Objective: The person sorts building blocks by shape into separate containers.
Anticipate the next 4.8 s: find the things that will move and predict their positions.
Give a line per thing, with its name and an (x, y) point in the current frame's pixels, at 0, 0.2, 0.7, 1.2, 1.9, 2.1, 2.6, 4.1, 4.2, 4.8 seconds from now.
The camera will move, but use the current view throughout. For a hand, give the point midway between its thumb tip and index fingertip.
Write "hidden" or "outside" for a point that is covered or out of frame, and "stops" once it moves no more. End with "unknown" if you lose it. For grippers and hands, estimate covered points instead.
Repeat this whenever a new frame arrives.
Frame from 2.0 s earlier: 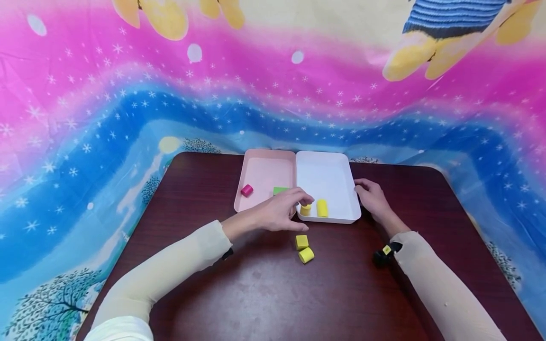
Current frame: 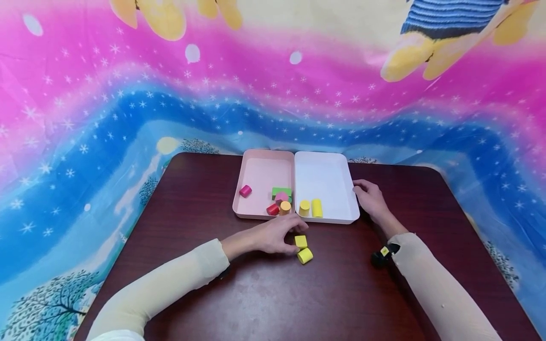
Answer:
yellow cube block: (300, 242) (300, 242) (300, 242) (301, 242) (301, 241) (301, 241) (299, 240) (306, 231) (307, 230) (317, 216)
left hand: (306, 240) (306, 241) (307, 243) (306, 244) (306, 244) (306, 244) (304, 243) (311, 233) (312, 232) (321, 219)

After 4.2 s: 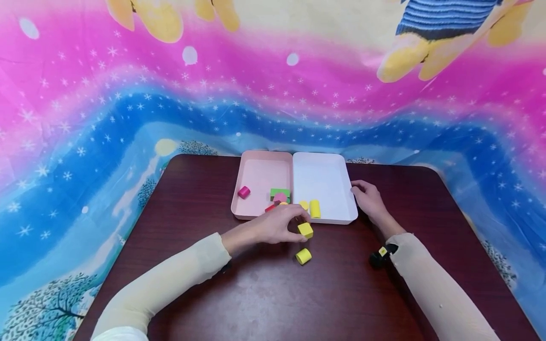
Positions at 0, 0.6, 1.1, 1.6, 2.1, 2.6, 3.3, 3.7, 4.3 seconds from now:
yellow cube block: (305, 230) (314, 216) (321, 208) (323, 206) (326, 203) (328, 205) stops
left hand: (310, 232) (319, 219) (325, 211) (328, 209) (331, 206) (334, 208) (334, 212) (332, 211) (327, 209)

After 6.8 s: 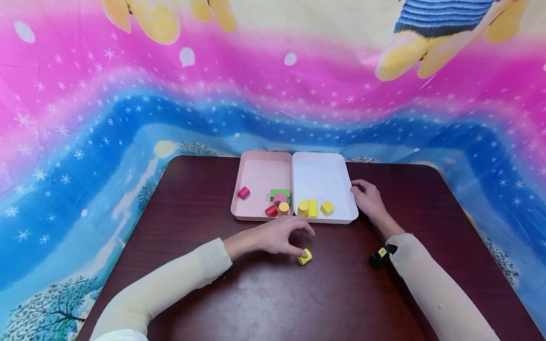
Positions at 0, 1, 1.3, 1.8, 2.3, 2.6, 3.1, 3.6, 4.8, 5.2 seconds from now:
short yellow rounded block: (305, 257) (305, 257) (305, 256) (305, 256) (307, 248) (312, 233) (318, 224) (316, 215) (322, 201) (324, 202)
left hand: (313, 246) (309, 258) (310, 258) (310, 258) (312, 251) (317, 235) (323, 227) (322, 218) (327, 202) (328, 204)

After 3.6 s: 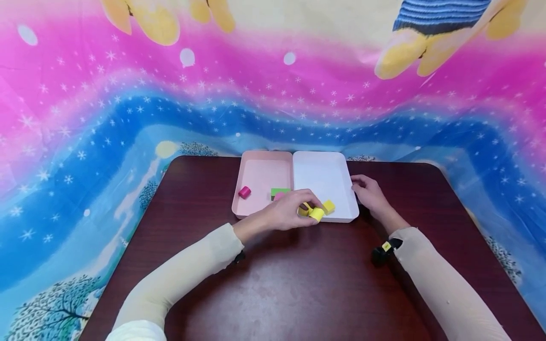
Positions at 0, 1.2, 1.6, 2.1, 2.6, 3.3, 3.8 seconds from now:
short yellow rounded block: (317, 214) (322, 200) (324, 200) (324, 199) (324, 204) (323, 208) (323, 210)
left hand: (322, 217) (327, 201) (328, 203) (329, 201) (328, 206) stops

